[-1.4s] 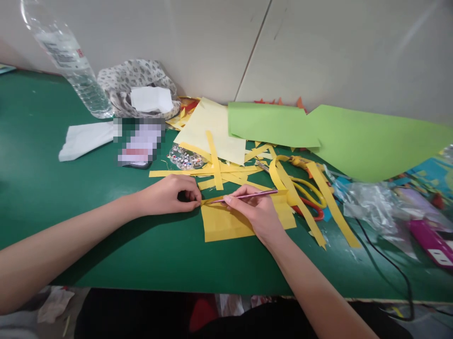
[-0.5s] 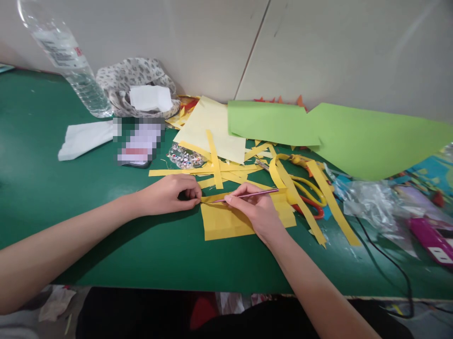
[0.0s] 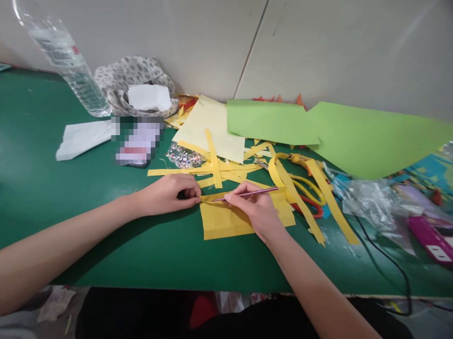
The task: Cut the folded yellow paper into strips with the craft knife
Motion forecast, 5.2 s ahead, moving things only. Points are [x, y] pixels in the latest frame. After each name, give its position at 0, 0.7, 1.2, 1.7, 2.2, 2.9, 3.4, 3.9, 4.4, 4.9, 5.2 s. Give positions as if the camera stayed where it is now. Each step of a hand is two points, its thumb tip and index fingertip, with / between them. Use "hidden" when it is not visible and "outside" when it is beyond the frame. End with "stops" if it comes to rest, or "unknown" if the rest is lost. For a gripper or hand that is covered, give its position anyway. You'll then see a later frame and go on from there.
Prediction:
pink craft knife: [249, 194] [254, 192] [257, 192] [258, 194] [313, 186] [288, 200] [271, 213] [242, 212] [245, 214] [245, 207] [250, 204]
folded yellow paper: [239, 216] [240, 216] [242, 215] [242, 218] [244, 220] [233, 214] [213, 211] [197, 222] [202, 220] [197, 217] [197, 217]
left hand: [199, 199]/[197, 201] [198, 198]/[197, 200] [198, 199]/[196, 200] [197, 197]/[196, 199] [196, 191]/[195, 193] [191, 173]/[190, 171] [190, 169]/[189, 168] [202, 200]/[207, 195] [205, 207]/[210, 205] [209, 230]/[217, 212] [210, 234]/[217, 219]
right hand: [224, 195]/[233, 199] [230, 192]/[241, 197] [233, 190]/[245, 197] [235, 192]/[247, 199] [283, 174]/[288, 180] [273, 195]/[270, 190] [251, 204]/[252, 205] [228, 209]/[227, 203] [233, 204]/[231, 204] [229, 206]/[232, 195] [234, 198]/[240, 192]

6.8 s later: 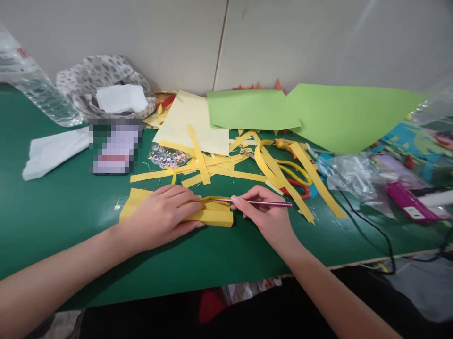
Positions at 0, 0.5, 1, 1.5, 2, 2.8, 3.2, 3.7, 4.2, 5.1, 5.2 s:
pink craft knife: [256, 202] [269, 204] [273, 206] [275, 205] [281, 206] [284, 202] [254, 206] [262, 199] [266, 189] [246, 200] [241, 205]
folded yellow paper: [184, 211] [184, 211] [184, 211] [184, 211] [184, 211] [185, 211] [187, 213] [193, 216] [194, 217] [193, 213] [192, 213]
yellow paper strip: hidden hidden hidden hidden hidden [206, 201] [205, 202] [221, 164] [220, 164] [224, 172] [224, 172]
left hand: [201, 222]/[203, 209] [201, 222]/[203, 208] [202, 220]/[204, 207] [201, 221]/[203, 208] [200, 221]/[204, 208] [200, 221]/[204, 208] [200, 223]/[205, 209] [199, 223]/[197, 215] [201, 232]/[196, 212] [203, 222]/[199, 193] [203, 222]/[198, 192]
right hand: [232, 198]/[240, 206] [244, 199]/[253, 206] [248, 200]/[257, 208] [249, 201]/[256, 207] [257, 199]/[264, 206] [263, 192]/[262, 196] [228, 203]/[231, 201] [235, 201]/[243, 192] [246, 184]/[249, 179] [224, 206]/[227, 189] [221, 210]/[224, 194]

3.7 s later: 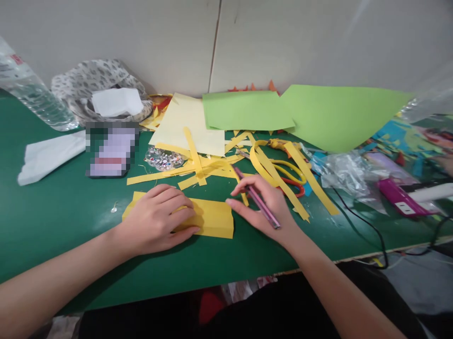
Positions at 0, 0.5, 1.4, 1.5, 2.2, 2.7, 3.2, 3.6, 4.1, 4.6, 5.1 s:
pink craft knife: [256, 198] [260, 188] [241, 199] [236, 204] [261, 203] [242, 202] [236, 203] [262, 204] [291, 209] [238, 203] [245, 203]
left hand: [195, 223]/[193, 216] [197, 232]/[192, 213] [199, 223]/[196, 194] [199, 223]/[195, 193] [198, 221]/[194, 198] [197, 220]/[193, 203] stops
right hand: [231, 200]/[238, 192] [241, 184]/[244, 179] [220, 206]/[223, 189] [218, 210]/[219, 194] [239, 187]/[243, 191] [228, 194]/[234, 205] [220, 201]/[228, 206] [244, 201]/[252, 207] [269, 203]/[279, 210] [219, 200]/[229, 206] [227, 198]/[237, 207]

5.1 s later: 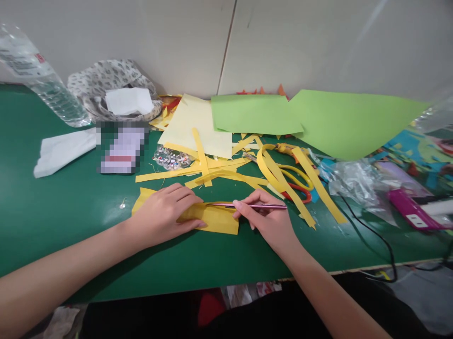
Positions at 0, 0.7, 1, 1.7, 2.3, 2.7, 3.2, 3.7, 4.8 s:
pink craft knife: [251, 206] [278, 212] [287, 215] [278, 213] [245, 208] [269, 214] [270, 217] [273, 215] [278, 218]
right hand: [234, 201]/[243, 210] [259, 206]/[268, 216] [267, 208]/[277, 218] [263, 204]/[266, 214] [229, 203]/[235, 212] [252, 208]/[259, 217] [255, 210]/[260, 219] [258, 211]/[261, 219] [262, 211]/[267, 220]

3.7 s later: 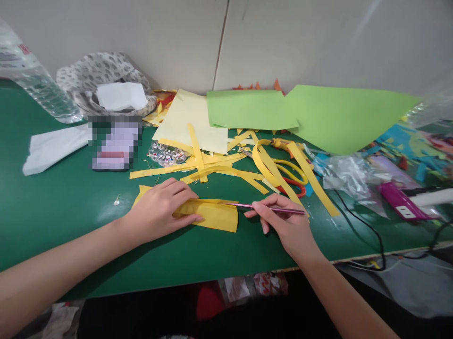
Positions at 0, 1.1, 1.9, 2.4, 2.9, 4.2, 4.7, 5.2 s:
pink craft knife: [268, 208] [273, 210] [292, 212] [269, 206] [284, 210] [246, 202] [264, 208] [274, 210]
right hand: [253, 204]/[257, 213] [257, 204]/[262, 214] [278, 204]/[281, 214] [253, 203]/[257, 211] [270, 203]/[273, 213] [231, 198]/[237, 206] [249, 203]/[255, 212] [260, 203]/[264, 213]

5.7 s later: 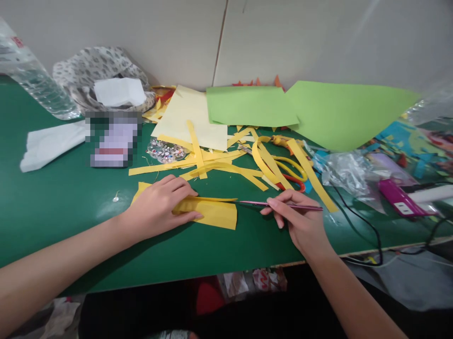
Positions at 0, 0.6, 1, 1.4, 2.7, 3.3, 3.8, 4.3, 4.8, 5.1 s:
pink craft knife: [282, 205] [247, 200] [269, 200] [250, 190] [249, 195] [246, 193] [253, 194] [271, 195] [253, 198] [235, 195]
folded yellow paper: [190, 206] [190, 206] [190, 206] [190, 206] [206, 211] stops
right hand: [268, 198]/[273, 207] [233, 196]/[238, 205] [256, 194]/[261, 203] [234, 194]/[232, 191] [237, 185]/[239, 201] [229, 189]/[232, 197] [238, 191]/[240, 199] [258, 190]/[263, 200] [242, 192]/[241, 201] [224, 191]/[223, 199]

